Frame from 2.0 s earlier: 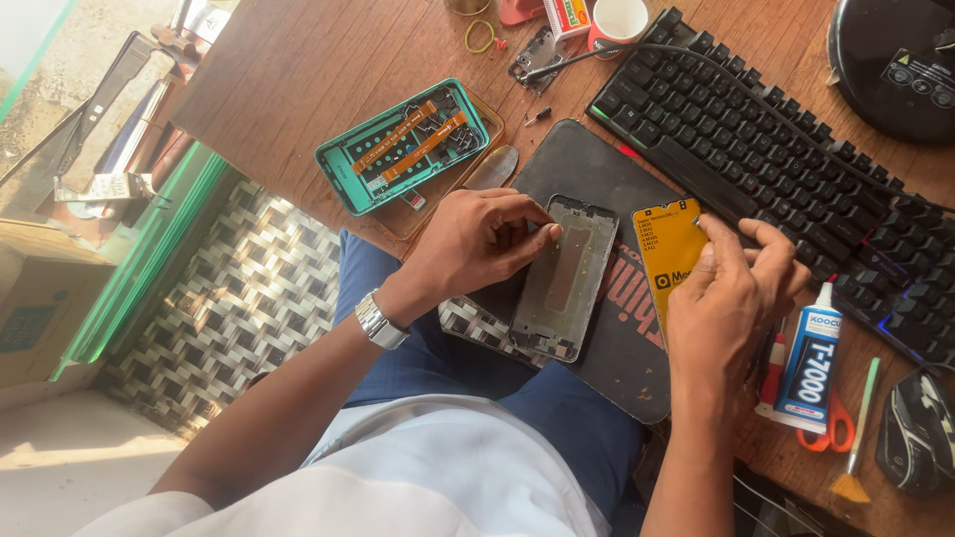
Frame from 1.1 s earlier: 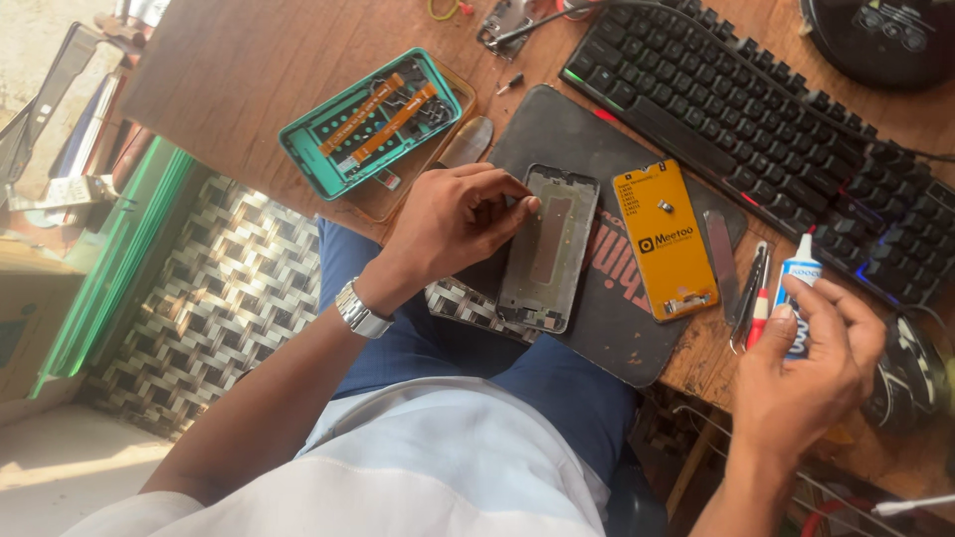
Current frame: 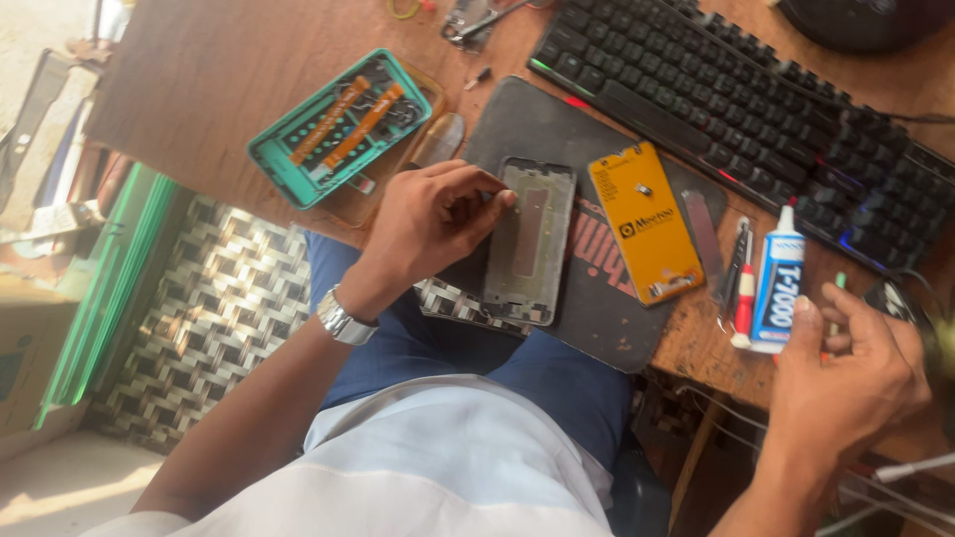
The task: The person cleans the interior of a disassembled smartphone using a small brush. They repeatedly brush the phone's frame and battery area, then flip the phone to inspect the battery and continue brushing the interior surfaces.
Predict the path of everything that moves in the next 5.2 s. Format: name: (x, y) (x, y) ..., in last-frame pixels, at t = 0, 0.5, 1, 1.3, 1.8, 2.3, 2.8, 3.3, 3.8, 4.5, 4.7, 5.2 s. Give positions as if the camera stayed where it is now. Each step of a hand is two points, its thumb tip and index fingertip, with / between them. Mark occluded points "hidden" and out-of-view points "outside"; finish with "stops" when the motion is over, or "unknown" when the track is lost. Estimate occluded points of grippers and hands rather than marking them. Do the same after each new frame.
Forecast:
small brush with pale green handle and orange bristles: (836, 336) (836, 336) (845, 376) (701, 217) (586, 154) (554, 155) (537, 156) (560, 221) (588, 230) (569, 244) (497, 179) (490, 248)
left hand: (508, 199)/(500, 197) (508, 204)/(498, 198) (501, 201)/(493, 195) (511, 215)/(505, 172) (517, 215)/(505, 183) (520, 213)/(508, 183) (519, 213)/(506, 184) (517, 206)/(507, 177) (516, 203)/(507, 178) (482, 184)/(498, 154) (454, 181)/(485, 110) (498, 171)/(498, 159)
right hand: (808, 316)/(832, 297) (830, 363)/(853, 357) (844, 305)/(869, 297) (691, 214)/(718, 205) (591, 155)/(586, 143) (577, 163)/(573, 145) (557, 158)/(566, 152) (588, 242)/(570, 217) (609, 235)/(598, 205) (592, 244)/(584, 220) (525, 177)/(505, 158) (506, 256)/(488, 233)

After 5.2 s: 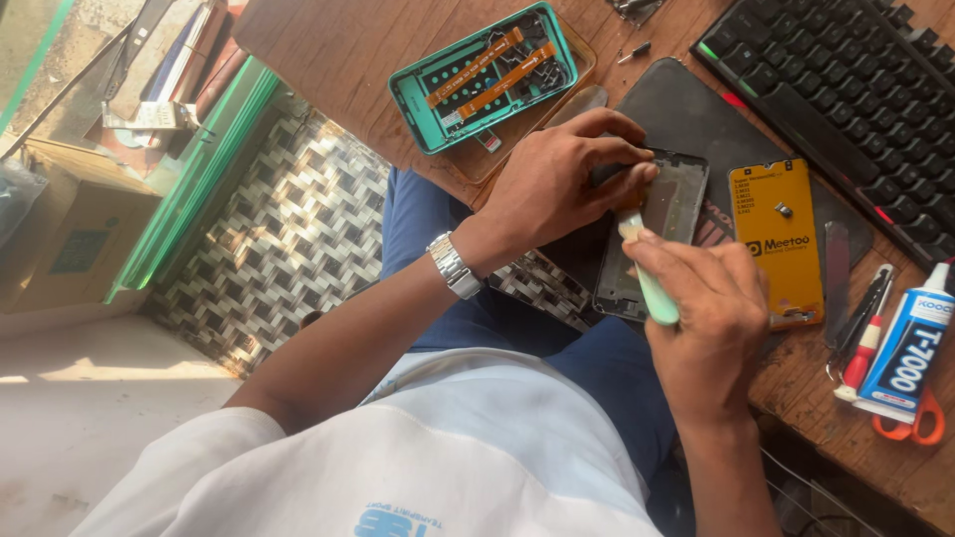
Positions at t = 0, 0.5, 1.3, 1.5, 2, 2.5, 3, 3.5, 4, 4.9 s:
small brush with pale green handle and orange bristles: (643, 260) (702, 268) (677, 358) (759, 355) (702, 401) outside outside outside outside outside
right hand: (636, 266)/(629, 239) (700, 268)/(687, 246) (669, 375)/(651, 347) (740, 364)/(741, 332) (709, 405)/(684, 360) outside outside outside outside (913, 341)/(805, 259)

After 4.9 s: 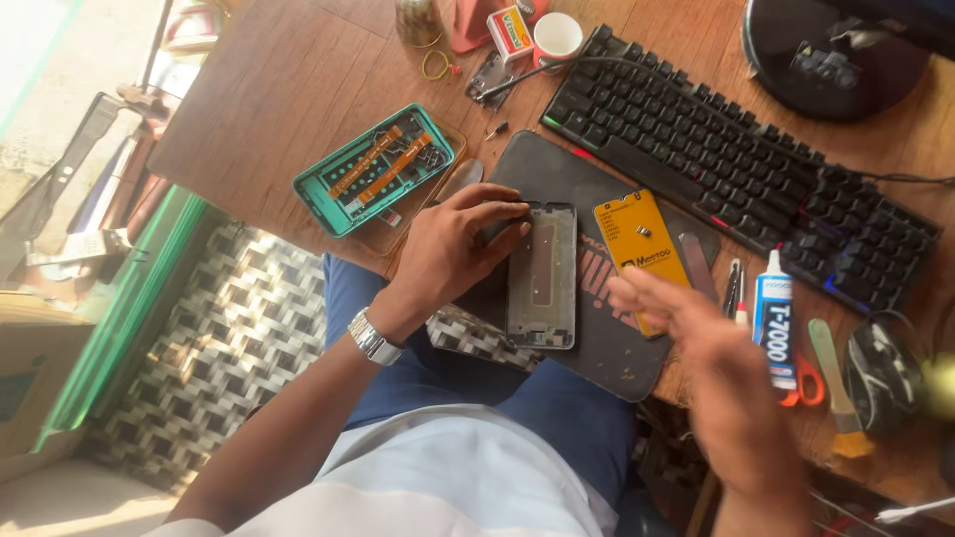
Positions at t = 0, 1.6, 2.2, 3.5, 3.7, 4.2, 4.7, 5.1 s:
left hand: (520, 231)/(523, 214) (522, 231)/(527, 215) (523, 231)/(527, 212) (518, 231)/(523, 217) (517, 234)/(523, 216) (515, 236)/(521, 217) (511, 233)/(521, 206) (510, 233)/(516, 182)
right hand: (703, 322)/(633, 274) (845, 308)/(871, 295) (557, 260)/(562, 241) (562, 257)/(561, 241) (571, 252)/(567, 227) (548, 247)/(558, 212) (536, 251)/(552, 221) (594, 238)/(617, 219)

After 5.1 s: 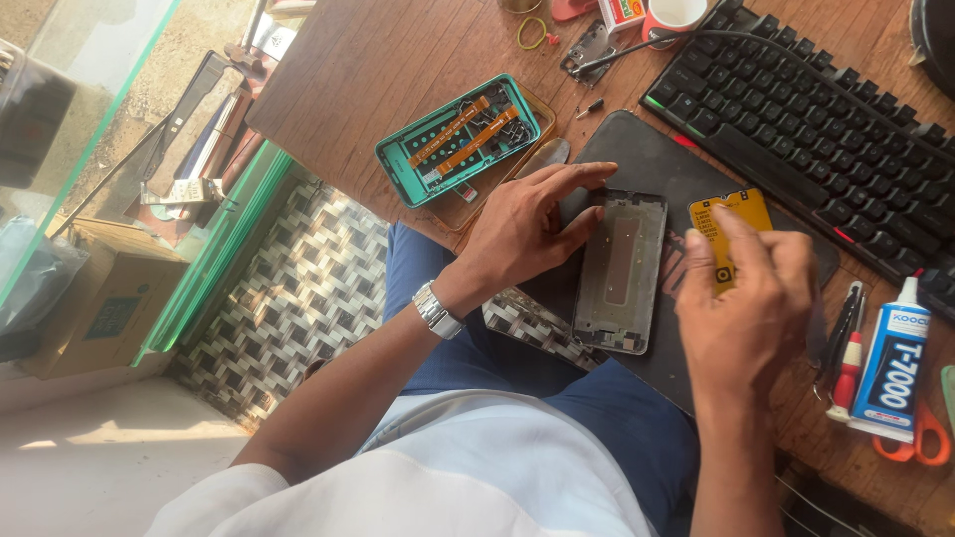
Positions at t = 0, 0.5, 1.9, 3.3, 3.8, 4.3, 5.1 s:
small brush with pale green handle and orange bristles: outside outside outside outside hidden hidden (687, 210)
disassembled smartphone frame with battery and circuit board: (619, 273) (623, 267) (577, 263) (582, 245) (587, 246) stops
left hand: (597, 220)/(613, 165) (598, 218)/(606, 155) (587, 237)/(617, 204) (607, 290)/(627, 213) (608, 299)/(627, 209) (604, 299)/(605, 222) (607, 298)/(607, 223)
right hand: (692, 237)/(722, 219) (577, 310)/(663, 292) (854, 338)/(893, 324) outside unknown

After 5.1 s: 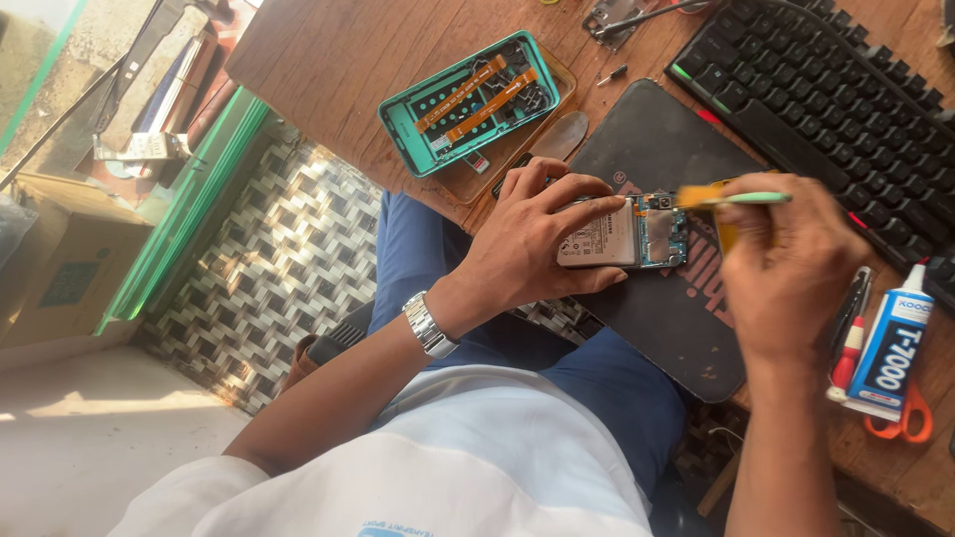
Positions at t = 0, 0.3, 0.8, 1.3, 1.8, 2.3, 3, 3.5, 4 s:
small brush with pale green handle and orange bristles: (731, 198) (732, 242) (729, 221) (751, 226) (713, 249) (763, 237) (709, 250) (775, 199) (766, 182)
right hand: (723, 186)/(721, 190) (731, 231)/(717, 217) (736, 213)/(740, 210) (715, 228)/(712, 224) (721, 239)/(717, 239) (730, 233)/(726, 236) (726, 238)/(716, 231) (739, 198)/(733, 196) (734, 176)/(736, 183)

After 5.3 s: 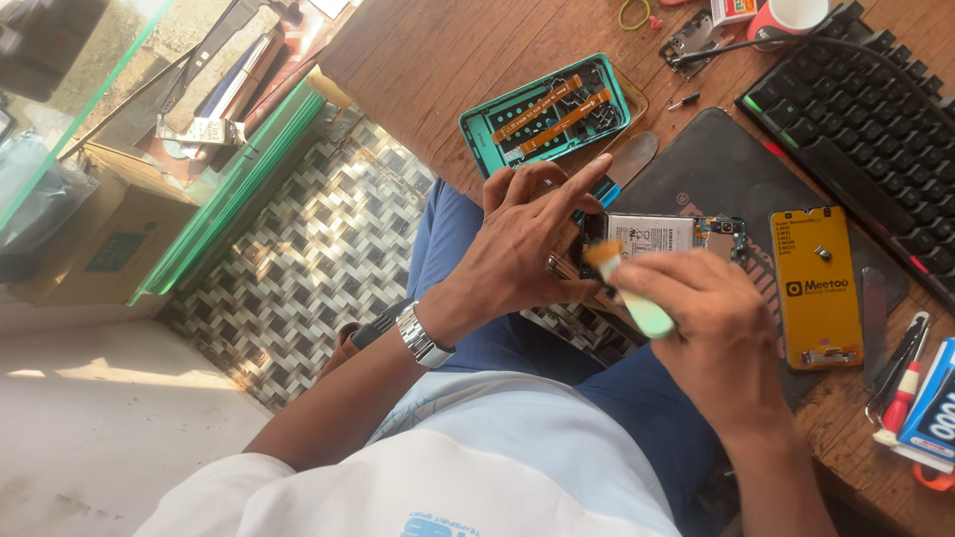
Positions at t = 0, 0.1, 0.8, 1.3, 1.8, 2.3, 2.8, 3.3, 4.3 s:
small brush with pale green handle and orange bristles: (630, 289) (660, 300) (901, 278) outside outside stops
disassembled smartphone frame with battery and circuit board: (660, 251) (660, 249) (685, 234) (685, 220) (685, 231) (692, 240) (701, 237) stops
left hand: (590, 300)/(602, 149) (591, 298)/(605, 147) (633, 295)/(628, 150) (660, 309)/(620, 200) (658, 315)/(628, 229) (667, 318)/(637, 260) (679, 255)/(697, 235) (681, 240)/(695, 195) (680, 240)/(685, 204)
right hand: (639, 295)/(624, 266) (656, 298)/(642, 275) (821, 277)/(832, 265) outside outside (857, 363)/(870, 358) (743, 288)/(760, 285) (714, 246)/(729, 233) (723, 241)/(737, 224)

